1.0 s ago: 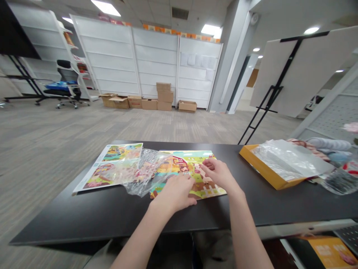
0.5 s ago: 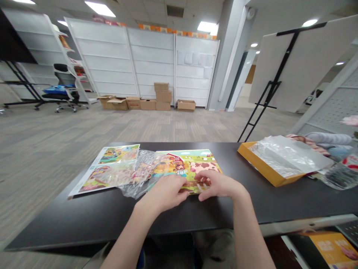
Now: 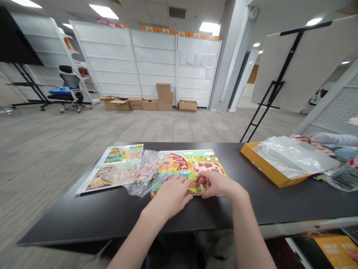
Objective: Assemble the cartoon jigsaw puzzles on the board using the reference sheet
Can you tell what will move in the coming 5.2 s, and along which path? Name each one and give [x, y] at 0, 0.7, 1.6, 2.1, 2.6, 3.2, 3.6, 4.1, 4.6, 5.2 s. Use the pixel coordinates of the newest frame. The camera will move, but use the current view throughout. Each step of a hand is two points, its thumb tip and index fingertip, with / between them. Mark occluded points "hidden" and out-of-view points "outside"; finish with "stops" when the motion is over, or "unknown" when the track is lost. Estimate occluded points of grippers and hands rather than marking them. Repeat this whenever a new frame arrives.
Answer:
clear plastic bag of puzzle pieces: [143, 173] [143, 173] [143, 173] [143, 173] [141, 167] [134, 174] [143, 174] stops
green and brown jigsaw piece: [196, 189] [193, 187] [195, 179] [189, 176] [159, 175] hidden hidden hidden hidden hidden
fence-pattern jigsaw pieces: [213, 191] [213, 191] [213, 191] [213, 191] [213, 191] [213, 191] [213, 191] [226, 184] stops
left hand: [191, 196]/[192, 187] [193, 201]/[191, 186] [190, 191]/[199, 170] [177, 180]/[184, 167] [154, 164]/[157, 160] [171, 165]/[176, 161] [220, 199]/[218, 181] [219, 191]/[216, 185] [219, 197]/[216, 185] [218, 198]/[216, 186]
right hand: [205, 199]/[199, 184] [203, 198]/[202, 185] [193, 185]/[195, 179] [189, 178]/[193, 176] [155, 167]/[163, 165] [193, 163]/[192, 161] [218, 165]/[216, 166] [224, 182]/[232, 183] [226, 183]/[232, 184] [226, 178]/[232, 183]

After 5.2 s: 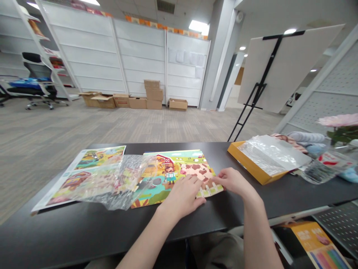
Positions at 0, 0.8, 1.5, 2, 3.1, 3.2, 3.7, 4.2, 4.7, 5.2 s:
clear plastic bag of puzzle pieces: [120, 182] [120, 182] [120, 182] [120, 182] [109, 179] [111, 178] [97, 183] [110, 184] stops
fence-pattern jigsaw pieces: [210, 188] [211, 185] [208, 186] [203, 185] [149, 182] [139, 184] [107, 181] hidden hidden hidden
cow-pattern jigsaw pieces: [196, 170] [196, 170] [196, 170] [196, 170] [196, 170] [196, 170] [196, 170] [194, 174] [193, 175] [192, 177]
left hand: [204, 201]/[202, 189] [201, 197]/[204, 184] [197, 198]/[207, 180] [193, 194]/[204, 180] [140, 182]/[144, 166] [133, 179]/[139, 168] [129, 175]/[135, 164] [157, 173]/[162, 168] [177, 189]/[176, 180] [184, 189]/[182, 178]
right hand: [212, 179]/[218, 184] [209, 173]/[214, 177] [208, 175]/[214, 175] [207, 183]/[209, 178] [164, 171]/[170, 167] [158, 172]/[162, 167] [134, 181]/[134, 171] [200, 173]/[203, 168] [208, 176]/[209, 168] [199, 179]/[203, 177]

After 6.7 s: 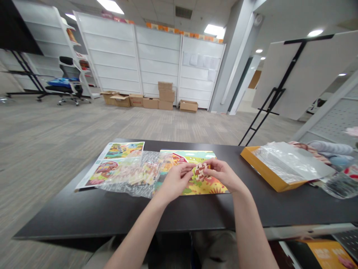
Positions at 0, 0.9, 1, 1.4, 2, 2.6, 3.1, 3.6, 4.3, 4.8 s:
clear plastic bag of puzzle pieces: [134, 174] [126, 171] [124, 172] [120, 176] [136, 175] stops
cow-pattern jigsaw pieces: [200, 172] [155, 166] hidden hidden hidden hidden hidden hidden hidden hidden
assembled farm jigsaw section: [182, 161] [182, 161] [182, 161] [182, 161] [189, 166] [199, 170] [201, 170] stops
left hand: [196, 173]/[198, 170] [156, 164]/[158, 162] [156, 163]/[157, 161] [162, 162]/[165, 155] [191, 188]/[188, 179] [201, 195]/[198, 185] [202, 192]/[202, 184] [183, 174]/[179, 165] [186, 170]/[184, 165] [187, 172]/[185, 167]
right hand: [203, 171]/[203, 167] [158, 168]/[168, 165] [151, 172]/[159, 167] [182, 163]/[181, 162] [201, 176]/[201, 174] [209, 179]/[212, 173] [202, 173]/[202, 169] [198, 181]/[197, 172] [198, 177]/[199, 180] [193, 175]/[193, 173]

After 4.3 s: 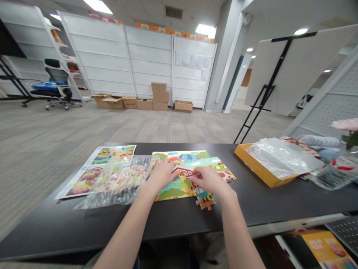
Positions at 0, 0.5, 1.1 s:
right hand: [191, 178]/[193, 181] [186, 176]/[186, 174] [185, 174]/[187, 174]

